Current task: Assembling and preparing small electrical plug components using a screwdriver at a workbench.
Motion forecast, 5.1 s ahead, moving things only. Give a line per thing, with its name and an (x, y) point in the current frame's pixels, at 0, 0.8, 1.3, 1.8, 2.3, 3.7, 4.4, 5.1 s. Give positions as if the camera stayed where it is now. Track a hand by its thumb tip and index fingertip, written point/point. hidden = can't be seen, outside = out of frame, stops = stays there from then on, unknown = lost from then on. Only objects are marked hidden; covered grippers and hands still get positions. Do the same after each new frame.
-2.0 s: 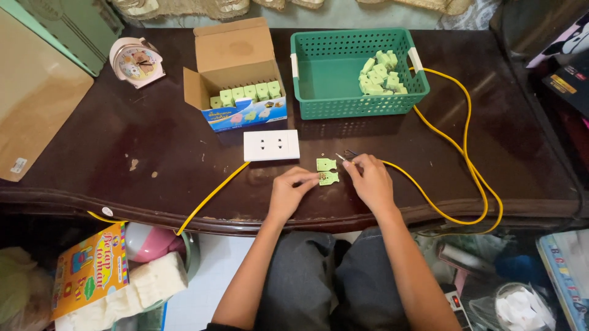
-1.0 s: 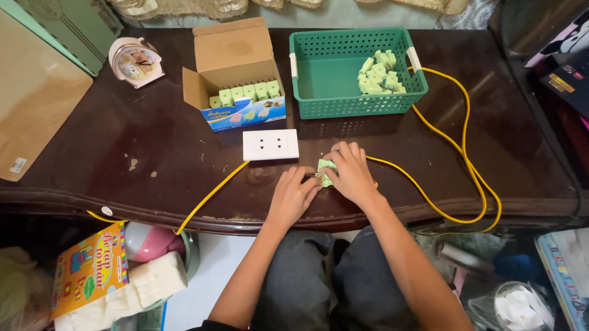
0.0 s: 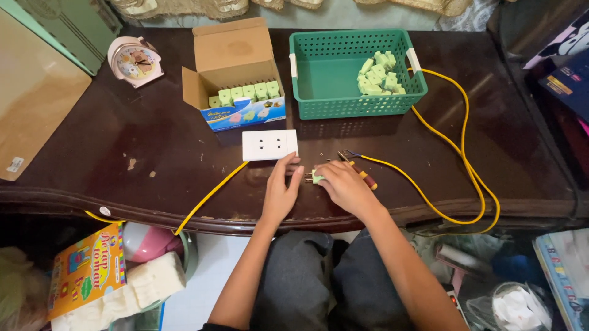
light green plug with metal prongs: (318, 177) (338, 170) (321, 168) (319, 167) (308, 151) (311, 160) (300, 157) (302, 157)
red and yellow screwdriver: (361, 174) (361, 174) (361, 174) (361, 174) (361, 174) (361, 174) (341, 164) (321, 173)
left hand: (301, 169)/(295, 154) (321, 164)/(322, 159) (318, 171)/(314, 172) (315, 167)/(313, 162) (313, 160)/(307, 151) (312, 169)/(310, 160) (298, 162)/(301, 154) (300, 165)/(300, 154)
right hand: (320, 183)/(317, 178) (338, 178)/(341, 170) (327, 165)/(324, 159) (324, 164)/(317, 158) (316, 170)/(312, 154) (315, 168)/(319, 166) (342, 168)/(345, 162) (316, 177)/(321, 169)

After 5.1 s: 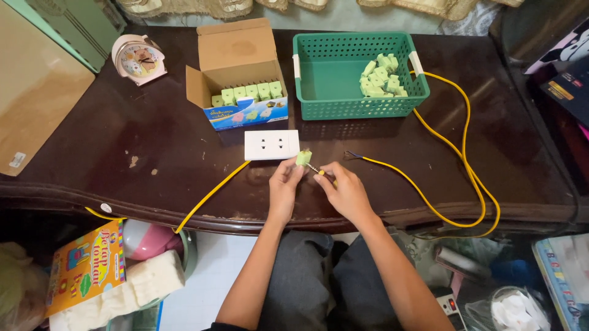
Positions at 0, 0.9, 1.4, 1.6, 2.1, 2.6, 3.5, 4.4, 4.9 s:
right hand: (318, 178)/(322, 170) (318, 179)/(319, 175) (315, 189)/(327, 178) (317, 181)/(323, 177) (315, 192)/(327, 176) (323, 174)/(323, 185) (323, 173)/(320, 180) (313, 194)/(326, 178) (320, 174)/(321, 193)

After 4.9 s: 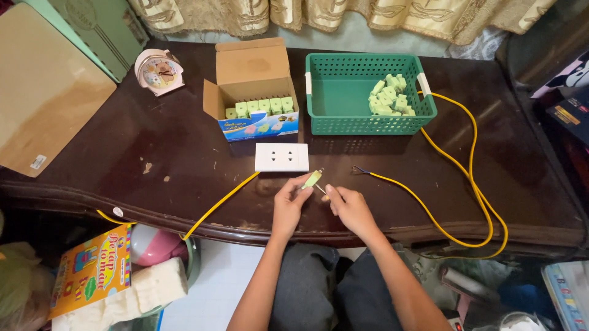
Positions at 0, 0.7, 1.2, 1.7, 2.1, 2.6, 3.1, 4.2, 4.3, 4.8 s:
light green plug with metal prongs: (312, 179) (310, 179) (308, 178) (305, 176) (300, 175) (307, 185) (278, 140) hidden hidden hidden
red and yellow screwdriver: (328, 196) (324, 197) (319, 193) (320, 205) (316, 176) (317, 174) (319, 168) (320, 155) (324, 157) (334, 156)
left hand: (313, 188)/(312, 176) (308, 186)/(308, 174) (306, 185)/(306, 173) (301, 183)/(302, 171) (297, 180)/(292, 164) (315, 198)/(303, 177) (280, 159)/(272, 136) (227, 101)/(228, 104) (226, 103)/(228, 105) (240, 107)/(237, 96)
right hand: (328, 187)/(328, 206) (326, 185)/(320, 209) (317, 192)/(318, 201) (315, 183)/(309, 202) (303, 179)/(309, 184) (304, 182)/(312, 184) (312, 167)/(311, 177) (318, 162)/(316, 169) (320, 164)/(322, 166) (334, 164)/(338, 158)

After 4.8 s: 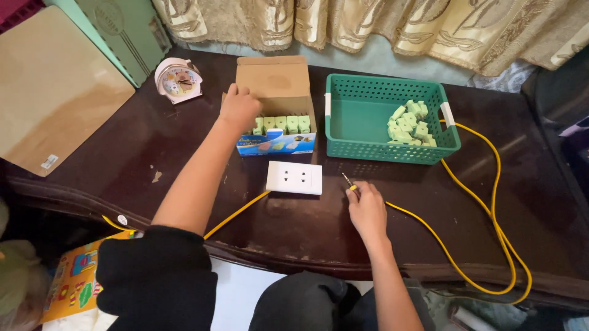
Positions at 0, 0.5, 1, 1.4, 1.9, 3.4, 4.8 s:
red and yellow screwdriver: (352, 188) (354, 190) (373, 188) (378, 191) (395, 205) stops
blue cardboard box of plugs: (275, 119) (275, 119) (275, 119) (275, 119) (275, 119) (325, 198) (342, 210)
left hand: (256, 123)/(253, 112) (297, 133)/(297, 125) (277, 218)/(279, 207) (259, 226)/(262, 217) (222, 157)/(219, 148) (275, 225)/(274, 208) (301, 209)/(289, 160)
right hand: (349, 191)/(353, 185) (353, 194)/(359, 186) (373, 187)/(381, 181) (373, 190)/(382, 180) (328, 165)/(334, 159) (377, 237)/(376, 217) (384, 219)/(401, 174)

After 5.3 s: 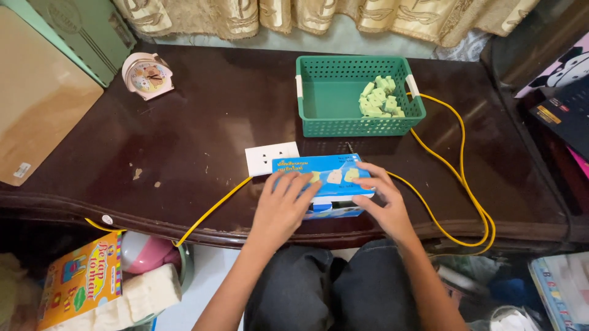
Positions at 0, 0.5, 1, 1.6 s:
left hand: (306, 200)/(320, 185) (311, 213)/(312, 195) (310, 217)/(300, 200) (315, 211)/(298, 206)
right hand: (351, 201)/(351, 183) (350, 203)/(350, 192) (339, 214)/(348, 195) (332, 209)/(347, 198)

